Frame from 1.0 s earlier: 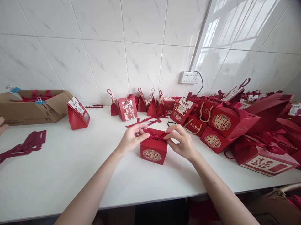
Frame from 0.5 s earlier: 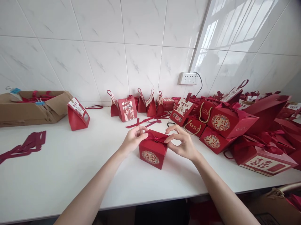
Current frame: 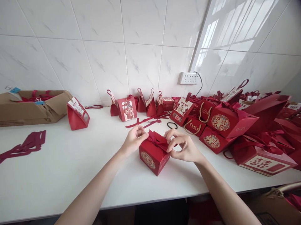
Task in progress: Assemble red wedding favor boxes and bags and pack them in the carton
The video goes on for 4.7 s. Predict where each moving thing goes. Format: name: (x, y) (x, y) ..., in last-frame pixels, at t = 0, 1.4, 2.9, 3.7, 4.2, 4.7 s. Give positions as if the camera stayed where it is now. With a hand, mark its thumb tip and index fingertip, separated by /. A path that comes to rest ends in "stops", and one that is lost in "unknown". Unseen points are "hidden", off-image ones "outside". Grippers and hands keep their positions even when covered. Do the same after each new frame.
red favor box with ribbon bow: (155, 153) (154, 139) (150, 133) stops
left hand: (150, 133)/(144, 133) (144, 130)/(148, 126) (150, 135)/(140, 123) (141, 129)/(138, 133) (142, 130)/(139, 135) (149, 136)/(140, 120)
right hand: (171, 151)/(168, 155) (163, 152)/(162, 121) (159, 133)/(164, 137) (158, 131)/(162, 135) stops

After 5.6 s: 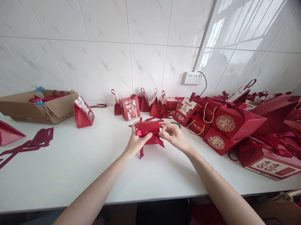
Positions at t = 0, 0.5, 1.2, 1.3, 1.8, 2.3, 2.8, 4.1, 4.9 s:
left hand: (151, 132)/(141, 121) (152, 133)/(141, 122) (151, 131)/(141, 122) (151, 131)/(141, 122) (151, 131)/(141, 122) (151, 131)/(141, 122) (145, 129)/(139, 126) (141, 128)/(139, 134) (155, 136)/(147, 121)
right hand: (158, 132)/(164, 135) (157, 132)/(161, 136) (156, 139)/(164, 144) (156, 140)/(164, 144) (161, 145)/(169, 144) (160, 133)/(163, 134) (159, 128)/(163, 133) (161, 126)/(163, 132) (163, 124)/(165, 131)

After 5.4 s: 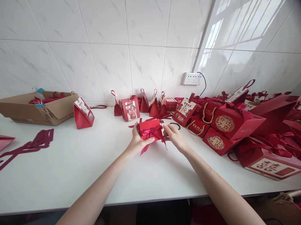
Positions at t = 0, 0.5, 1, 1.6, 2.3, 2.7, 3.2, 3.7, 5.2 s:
red favor box with ribbon bow: (151, 131) (150, 130) (149, 130) (151, 132) (147, 131) (144, 129) (150, 133) (151, 133) (151, 130)
right hand: (162, 124)/(165, 132) (152, 137)/(154, 138) (153, 136)/(156, 139) (150, 160)/(156, 163) (151, 141)/(156, 148) (157, 151)/(158, 155) (157, 129)/(162, 134) (159, 129)/(163, 134) (151, 149)/(165, 119)

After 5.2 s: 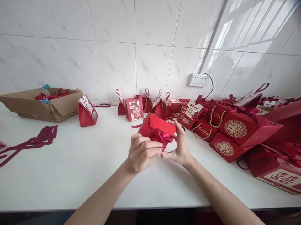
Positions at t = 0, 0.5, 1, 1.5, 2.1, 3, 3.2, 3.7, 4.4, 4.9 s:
red favor box with ribbon bow: (157, 131) (156, 133) (157, 133) (155, 140) (155, 140) (158, 134) (158, 133) (159, 134) (158, 137) (156, 138)
left hand: (160, 146)/(160, 150) (161, 156)/(167, 160) (140, 126)/(141, 117) (143, 140)/(148, 117) (144, 140)/(151, 120) (151, 136)/(150, 136) (157, 145)/(159, 146) (158, 148)/(162, 149) (145, 128)/(142, 131) (156, 136)/(145, 121)
right hand: (157, 152)/(173, 121) (157, 156)/(174, 124) (159, 152)/(174, 124) (160, 155)/(167, 128) (160, 156)/(166, 127) (163, 147)/(172, 118) (162, 147)/(173, 119) (162, 150)/(174, 120) (164, 150)/(172, 120) (164, 150)/(164, 122)

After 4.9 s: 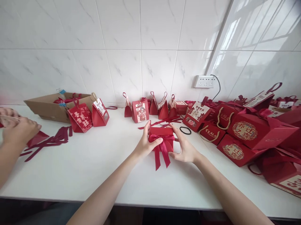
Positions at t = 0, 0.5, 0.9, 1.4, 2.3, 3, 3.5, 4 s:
left hand: (162, 137)/(151, 122) (163, 137)/(154, 129) (163, 137)/(154, 129) (162, 136)/(154, 128) (153, 132)/(151, 126) (151, 134)/(150, 134) (151, 135)/(150, 137) (157, 139)/(156, 142)
right hand: (170, 151)/(169, 123) (173, 138)/(177, 134) (170, 138)/(176, 140) (171, 133)/(176, 141) (168, 151)/(169, 123) (166, 147)/(168, 125) stops

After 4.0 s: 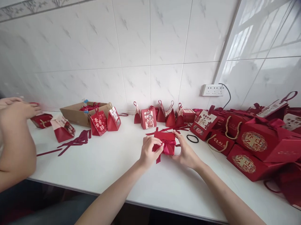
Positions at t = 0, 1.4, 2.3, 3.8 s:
left hand: (162, 144)/(161, 147) (164, 147)/(165, 151) (163, 146)/(164, 150) (157, 144)/(160, 145)

